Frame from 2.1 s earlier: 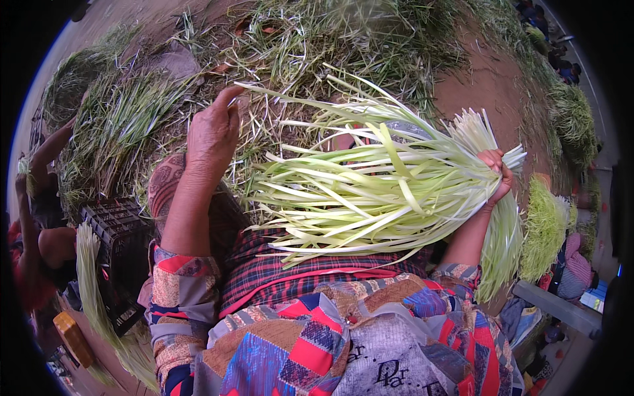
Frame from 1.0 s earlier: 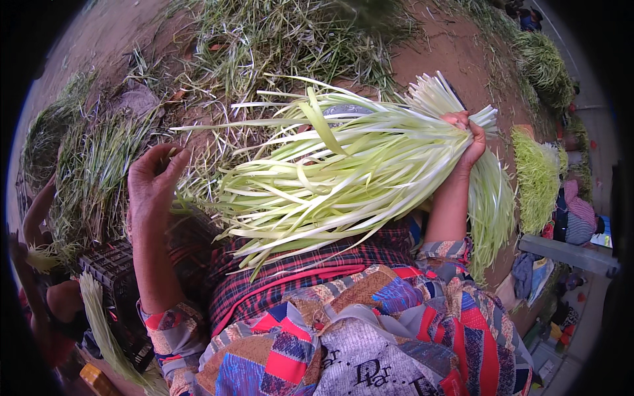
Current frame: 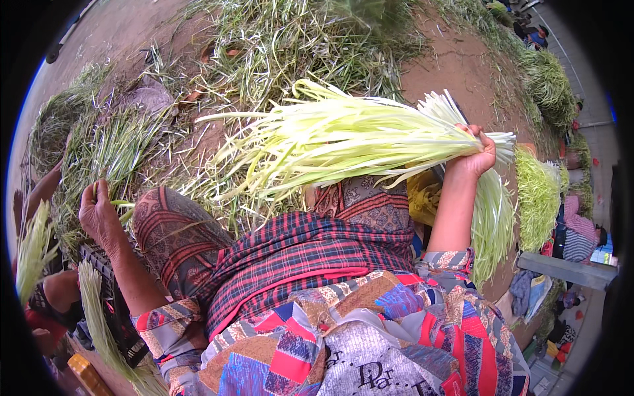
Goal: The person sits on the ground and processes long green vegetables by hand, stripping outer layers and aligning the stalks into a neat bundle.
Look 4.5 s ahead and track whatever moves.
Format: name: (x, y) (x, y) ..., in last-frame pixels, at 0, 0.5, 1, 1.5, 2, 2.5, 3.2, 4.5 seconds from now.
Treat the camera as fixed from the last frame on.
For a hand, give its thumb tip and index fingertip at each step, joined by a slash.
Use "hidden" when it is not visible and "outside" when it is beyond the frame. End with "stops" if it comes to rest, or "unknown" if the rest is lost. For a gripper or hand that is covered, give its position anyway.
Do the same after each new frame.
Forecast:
bundle of pale yellow-green stalks: (365, 139) (368, 136) (378, 135) (362, 126) (374, 139) (376, 136) (374, 143) (368, 149)
left hand: (101, 176)/(102, 178) (218, 160)/(220, 132) (332, 177)/(334, 165) (392, 174)/(388, 170) (238, 128)/(239, 126) (311, 171)/(311, 164) (194, 137)/(205, 141) (296, 153)/(286, 148)
right hand: (482, 133)/(480, 127) (476, 134)/(473, 130) (477, 134)/(474, 129) (476, 130)/(474, 125) (472, 131)/(469, 125) (469, 129)/(467, 124) (464, 135)/(462, 125) (454, 128)/(451, 122)

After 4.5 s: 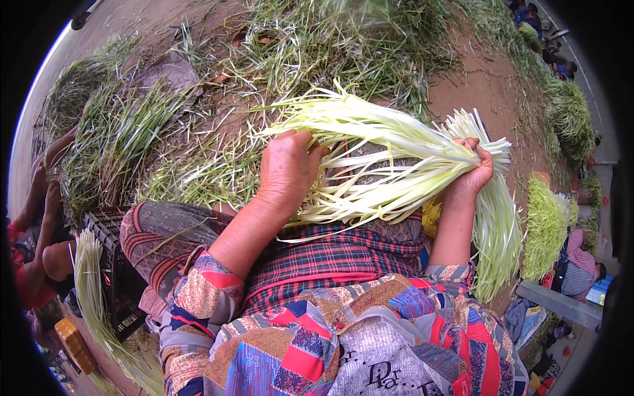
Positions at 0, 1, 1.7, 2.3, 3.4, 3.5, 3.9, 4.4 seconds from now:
bundle of pale yellow-green stalks: (391, 156) (388, 153) (386, 157) (387, 155) (302, 26) (281, 26) (295, 117) (258, 118)
left hand: (322, 150)/(312, 143) (344, 148)/(341, 144) (244, 109)/(244, 99) (302, 127)/(301, 123) (328, 63)/(299, 8) (320, 49)/(300, 36) (259, 66)/(332, 89) (139, 192)/(167, 164)
right hand: (478, 148)/(475, 141) (475, 149)/(472, 142) (475, 149)/(472, 139) (472, 146)/(469, 139) outside outside outside (464, 34)/(462, 39)

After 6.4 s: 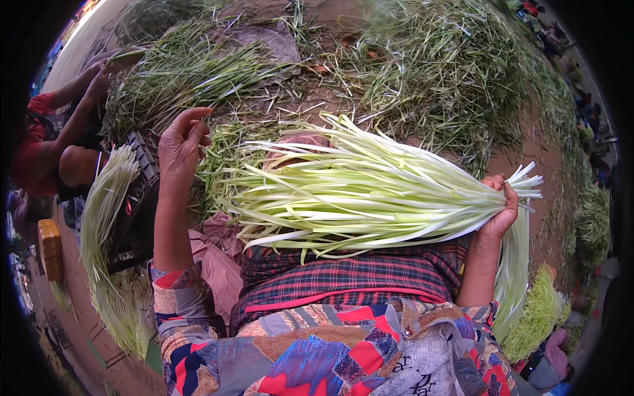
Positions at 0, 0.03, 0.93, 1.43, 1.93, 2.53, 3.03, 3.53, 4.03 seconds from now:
left hand: (206, 121)/(210, 112) (220, 116)/(225, 109) (235, 140)/(232, 140) (225, 149)/(226, 138) (237, 145)/(239, 147) (195, 156)/(194, 144) (294, 163)/(295, 151) (299, 157)/(306, 152) (233, 140)/(231, 140)

